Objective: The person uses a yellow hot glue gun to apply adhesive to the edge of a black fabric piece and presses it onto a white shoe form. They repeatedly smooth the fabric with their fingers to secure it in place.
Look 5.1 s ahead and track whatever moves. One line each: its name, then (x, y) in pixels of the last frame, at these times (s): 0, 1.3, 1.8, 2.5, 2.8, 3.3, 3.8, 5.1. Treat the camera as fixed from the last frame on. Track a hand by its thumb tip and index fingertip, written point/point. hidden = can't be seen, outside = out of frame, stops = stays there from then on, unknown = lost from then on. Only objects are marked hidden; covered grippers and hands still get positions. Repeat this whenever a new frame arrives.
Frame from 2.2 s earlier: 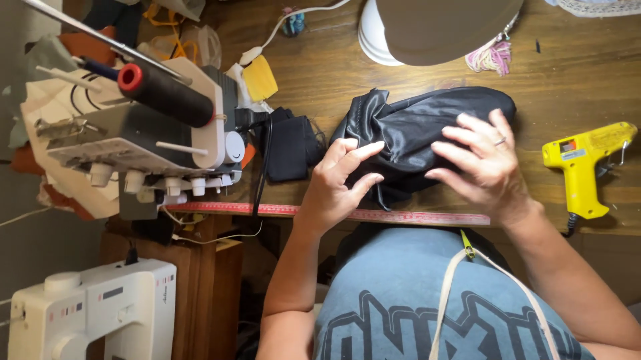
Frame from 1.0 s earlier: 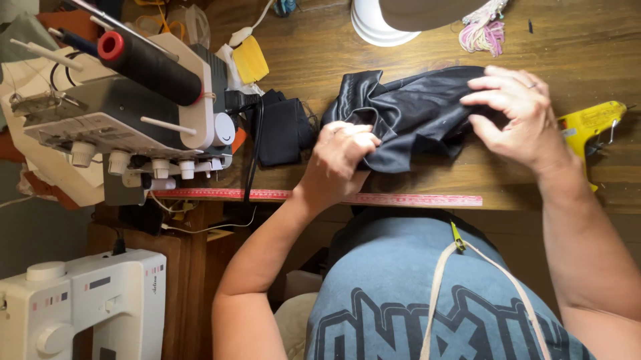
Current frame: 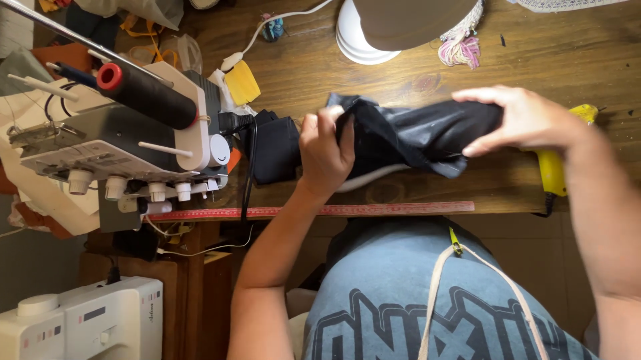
white-soled shoe covered in black satin fabric: (406, 138) (410, 141) (388, 140) (382, 150) (389, 163) (395, 151) (395, 151) (384, 149)
left hand: (350, 123)/(341, 112) (397, 137)/(395, 139) (412, 165)/(425, 164) (470, 151)/(468, 145) (477, 137)/(469, 134) (330, 122)/(332, 128) (362, 183)/(361, 171) (458, 156)/(454, 141)
right hand: (472, 156)/(455, 98) (493, 191)/(508, 181) (556, 176)/(552, 180) (581, 272)/(577, 268) (519, 253)/(513, 255) (542, 254)/(549, 244) (488, 180)/(495, 173) (469, 142)/(474, 142)

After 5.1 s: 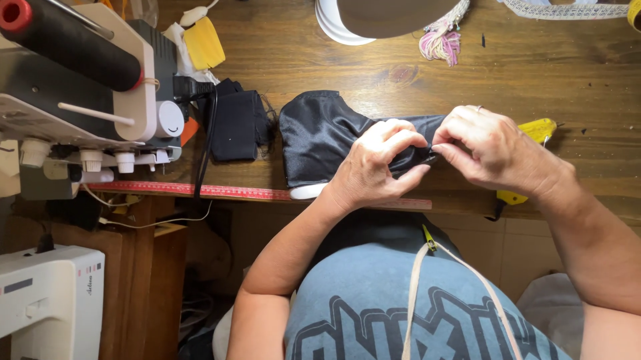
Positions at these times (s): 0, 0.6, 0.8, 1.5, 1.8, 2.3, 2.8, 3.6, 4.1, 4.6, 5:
white-soled shoe covered in black satin fabric: (351, 143) (353, 143) (351, 142) (346, 143) (349, 145) (354, 143) (355, 143) (368, 155) (368, 155) (368, 155) (362, 146)
left hand: (424, 160)/(423, 144) (422, 147)/(421, 144) (420, 147)/(419, 145) (412, 149)/(420, 143) (421, 154)/(420, 144) (428, 157)/(435, 148) (424, 158)/(428, 154) (522, 228)/(508, 232) (495, 218)/(492, 225) (467, 228)/(477, 221) (436, 181)/(437, 170)
right hand: (437, 145)/(442, 146) (444, 151)/(435, 143) (439, 152)/(433, 146) (439, 141)/(444, 144) (445, 138)/(442, 143) (479, 138)/(462, 139) (556, 189)/(557, 185) (515, 232)/(528, 239) (518, 233)/(532, 243) (483, 231)/(484, 235) (475, 192)/(477, 188)

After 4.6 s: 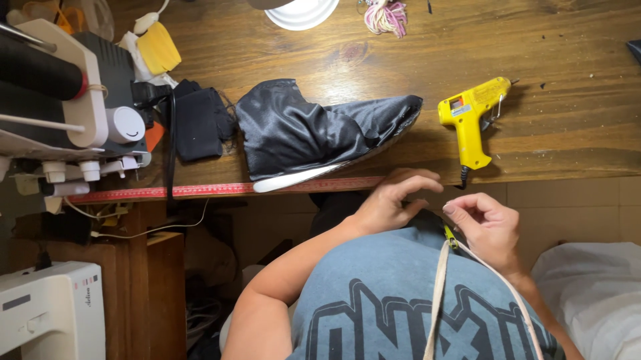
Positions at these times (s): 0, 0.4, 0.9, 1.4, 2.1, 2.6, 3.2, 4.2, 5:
white-soled shoe covered in black satin fabric: (316, 135) (310, 128) (310, 129) (306, 128) (308, 132) (302, 136) (302, 134) (299, 130) (295, 133)
left hand: (431, 199)/(438, 190) (381, 152)/(377, 140) (379, 135)/(373, 137) (365, 135)/(366, 128) (358, 145)/(365, 128) (363, 153)/(356, 152) (358, 156)/(357, 151) (362, 156)/(357, 149) (350, 153)/(348, 151)
right hand: (449, 201)/(451, 205) (424, 159)/(423, 154) (397, 132)/(397, 126) (382, 132)/(384, 132) (379, 132)/(383, 136) (381, 148)/(384, 148) (395, 146)/(390, 141) (381, 162)/(379, 156) (375, 152)/(378, 156)

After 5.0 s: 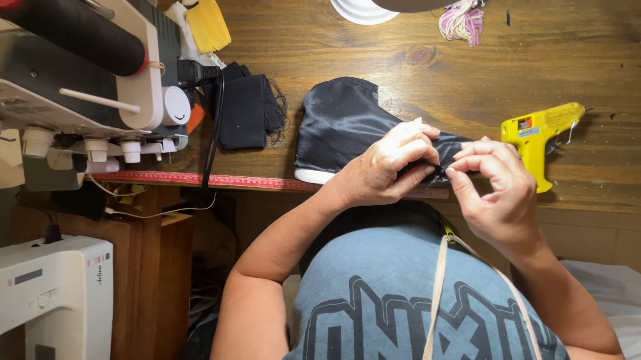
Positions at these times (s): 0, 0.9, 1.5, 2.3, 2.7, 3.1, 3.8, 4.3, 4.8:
white-soled shoe covered in black satin fabric: (363, 135) (360, 137) (371, 135) (370, 137) (369, 137) (372, 137) (372, 130) (378, 129) (366, 132)
left hand: (433, 166)/(431, 164) (432, 153)/(430, 148) (444, 180)/(434, 172) (427, 170)/(421, 177) (428, 175)/(433, 173) (442, 170)/(442, 172) (456, 175)/(457, 167) (458, 161)/(453, 158) (435, 165)/(450, 163)
right hand: (452, 167)/(456, 171) (437, 166)/(442, 168) (499, 238)/(504, 238) (460, 174)/(460, 170) (453, 167)/(461, 165) (454, 186)/(455, 175) (456, 187)/(454, 175) (468, 183)/(476, 175) (459, 183)/(468, 170)

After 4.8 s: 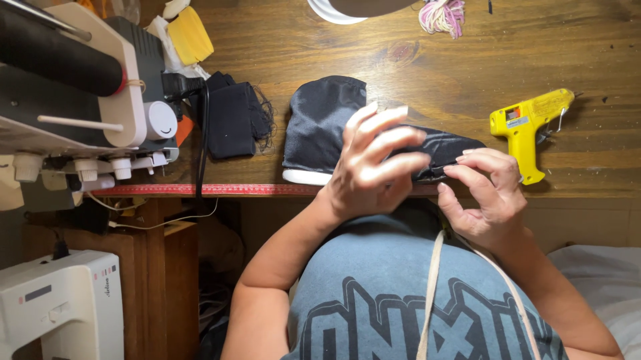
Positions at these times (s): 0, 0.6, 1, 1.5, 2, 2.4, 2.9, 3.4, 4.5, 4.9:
white-soled shoe covered in black satin fabric: (346, 135) (356, 135) (354, 136) (355, 135) stops
yellow hot glue gun: (524, 123) (524, 123) (524, 123) (524, 123) (524, 123) (524, 123) (524, 123) (524, 117) (519, 170) (526, 167)
left hand: (412, 166)/(427, 163) (422, 171)/(426, 171) (413, 170)/(425, 168) (412, 170)/(421, 171) (413, 170)/(425, 173) (417, 177)/(424, 178) (444, 171)/(439, 167) (432, 173)/(427, 176) (430, 178)/(423, 179) (429, 179)/(423, 178)
right hand: (442, 181)/(449, 168) (442, 179)/(442, 170) (441, 169)/(443, 169) (441, 163)/(444, 169) (437, 163)/(440, 165) (453, 157)/(449, 153) (453, 172)/(460, 156) (501, 146)/(551, 128) (505, 199)/(516, 219) (507, 193)/(525, 216)

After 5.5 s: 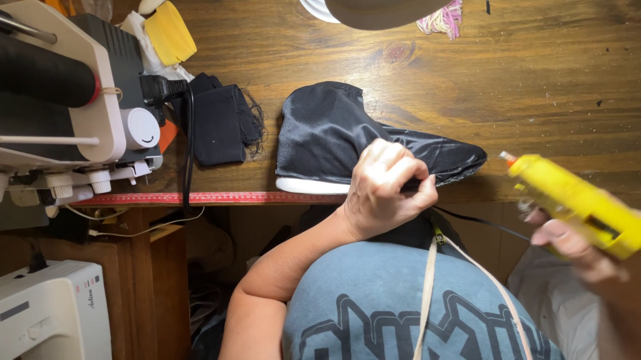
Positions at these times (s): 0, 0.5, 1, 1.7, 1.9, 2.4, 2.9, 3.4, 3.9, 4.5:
white-soled shoe covered in black satin fabric: (356, 143) (359, 142) (356, 140) (355, 139) (354, 139) (350, 139) (343, 133) (358, 162) (355, 167) (349, 164)
yellow hot glue gun: (576, 200) (561, 125) (549, 126) stops
left hand: (429, 172)/(418, 179) (426, 171)/(423, 170) (432, 163)/(423, 165) (426, 161)/(426, 153) (424, 178)/(423, 165) (419, 170)/(415, 170) (425, 151)/(429, 149) (428, 162)/(430, 146) (439, 165)/(436, 156) (448, 147)/(436, 135)
right hand: (547, 220)/(538, 203) (537, 144)/(585, 136) (542, 152)/(580, 144) (450, 181)/(445, 163) (443, 186)/(439, 167) (435, 189)/(435, 164) (444, 178)/(445, 159) (427, 182)/(440, 161) (437, 179)/(450, 162) (428, 174)/(451, 163)

